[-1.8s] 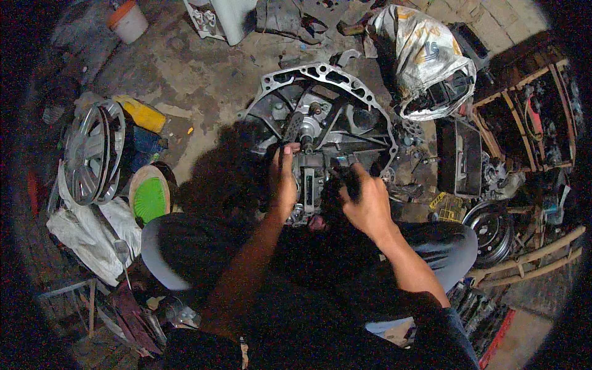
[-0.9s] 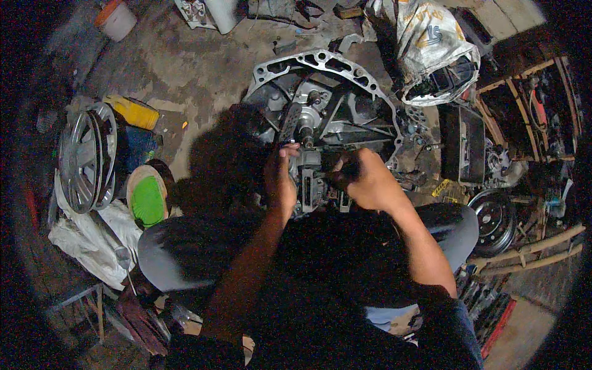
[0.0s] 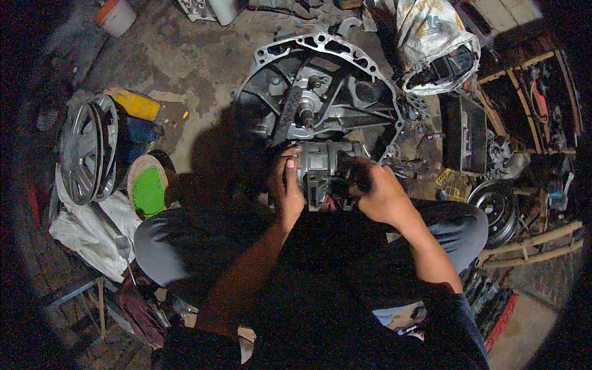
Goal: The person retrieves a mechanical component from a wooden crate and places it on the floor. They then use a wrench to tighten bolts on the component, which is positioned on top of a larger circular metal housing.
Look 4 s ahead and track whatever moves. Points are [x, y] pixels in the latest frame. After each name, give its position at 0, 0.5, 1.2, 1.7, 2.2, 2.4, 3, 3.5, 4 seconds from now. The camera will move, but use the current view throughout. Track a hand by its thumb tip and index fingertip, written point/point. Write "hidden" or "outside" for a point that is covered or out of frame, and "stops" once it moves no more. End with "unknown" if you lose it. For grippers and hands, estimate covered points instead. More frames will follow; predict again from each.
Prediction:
right hand: [355, 189]/[353, 162] [350, 197]/[343, 180] [350, 193]/[344, 181] [349, 202]/[340, 182] [351, 193]/[349, 175] [349, 197]/[347, 184] [347, 195]/[341, 183] [347, 196]/[343, 184] [346, 197]/[341, 189]

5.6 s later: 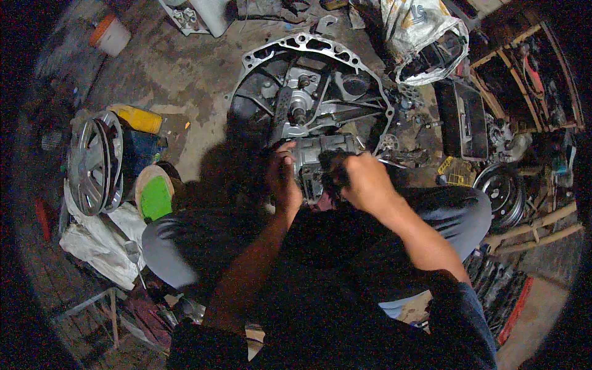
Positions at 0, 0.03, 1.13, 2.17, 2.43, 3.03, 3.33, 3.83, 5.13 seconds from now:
thin metal wrench: hidden hidden hidden [346, 203] [333, 192] [328, 180] [329, 174] [328, 189] [327, 178]
left hand: [288, 158]/[294, 156] [288, 158]/[294, 156] [289, 156]/[296, 156] [289, 156]/[296, 149] [289, 154]/[295, 145] [289, 155]/[296, 148] [287, 153]/[294, 144] stops
right hand: [347, 190]/[344, 169] [346, 192]/[341, 171] [348, 180]/[346, 165] [347, 210]/[348, 207] [336, 198]/[335, 197] [330, 184]/[324, 194] [330, 185]/[322, 196] [327, 191]/[322, 198] [329, 188]/[319, 201]

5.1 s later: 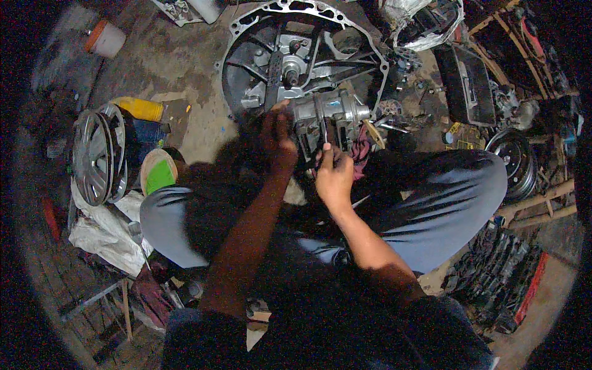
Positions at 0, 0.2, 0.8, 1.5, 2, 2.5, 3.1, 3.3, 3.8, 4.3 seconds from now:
thin metal wrench: [326, 137] [325, 145] [335, 134] hidden hidden [348, 127] [386, 93] [364, 110] [359, 93] [281, 71]
plastic bottle of dark oil: [417, 92] [417, 92] [417, 92] [417, 92] [417, 92] [417, 92] [417, 92] [417, 92] [417, 92] [394, 70]
left hand: [279, 115]/[287, 105] [279, 115]/[287, 105] [280, 112]/[285, 106] [280, 115]/[286, 106] [281, 114]/[287, 105] [282, 114]/[286, 104] [309, 105]/[295, 86] [337, 115]/[342, 95] [343, 99]/[340, 90] [276, 71]/[276, 68]
right hand: [328, 147]/[320, 163] [327, 149]/[322, 163] [334, 149]/[345, 139] [335, 156]/[340, 141] [340, 157]/[349, 143] [345, 142]/[353, 135] [392, 103]/[400, 98] [370, 117]/[371, 111] [424, 85]/[416, 86] [377, 75]/[408, 71]

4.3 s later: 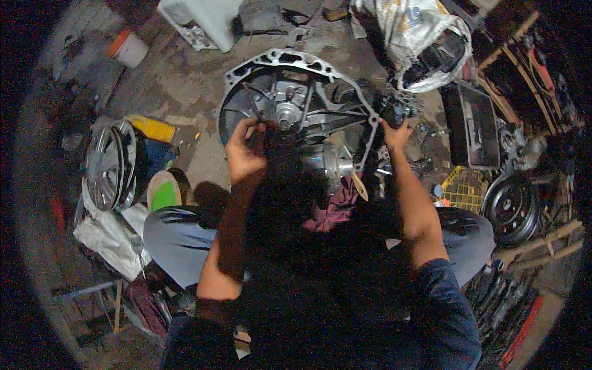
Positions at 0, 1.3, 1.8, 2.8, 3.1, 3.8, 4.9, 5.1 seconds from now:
silver metal compressor body: [319, 166] [319, 166] [319, 166] [319, 166] [319, 166] [311, 170] [309, 158] [308, 160]
thin metal wrench: [268, 125] [240, 163] [242, 154] [247, 152] [244, 153] [255, 155] [250, 117] [254, 115]
plastic bottle of dark oil: [395, 114] [365, 146] [380, 105] [388, 111] [388, 110] [389, 122] [361, 94] [425, 96]
left hand: [263, 125]/[264, 122] [256, 172]/[250, 172] [262, 170]/[255, 166] [266, 167]/[258, 165] [266, 169]/[258, 167] [274, 163]/[273, 163] [258, 131]/[268, 139] [261, 133]/[269, 136]
right hand: [378, 119]/[409, 114] [366, 167]/[356, 130] [346, 135]/[333, 135] [356, 132]/[330, 133] [357, 131]/[329, 132] [360, 139]/[330, 137] [365, 115]/[362, 73] [417, 79]/[443, 67]

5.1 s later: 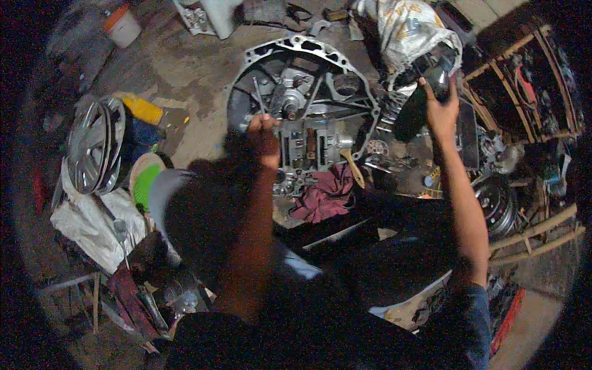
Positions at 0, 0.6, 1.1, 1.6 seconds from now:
plastic bottle of dark oil: [426, 95] [401, 127] [387, 125] [384, 120]
left hand: [265, 116]/[271, 121] [261, 122]/[266, 125] [261, 119]/[262, 131] [267, 119]/[269, 129]
right hand: [420, 80]/[441, 74] [391, 125]/[403, 121] [377, 125]/[389, 120] [376, 117]/[391, 114]

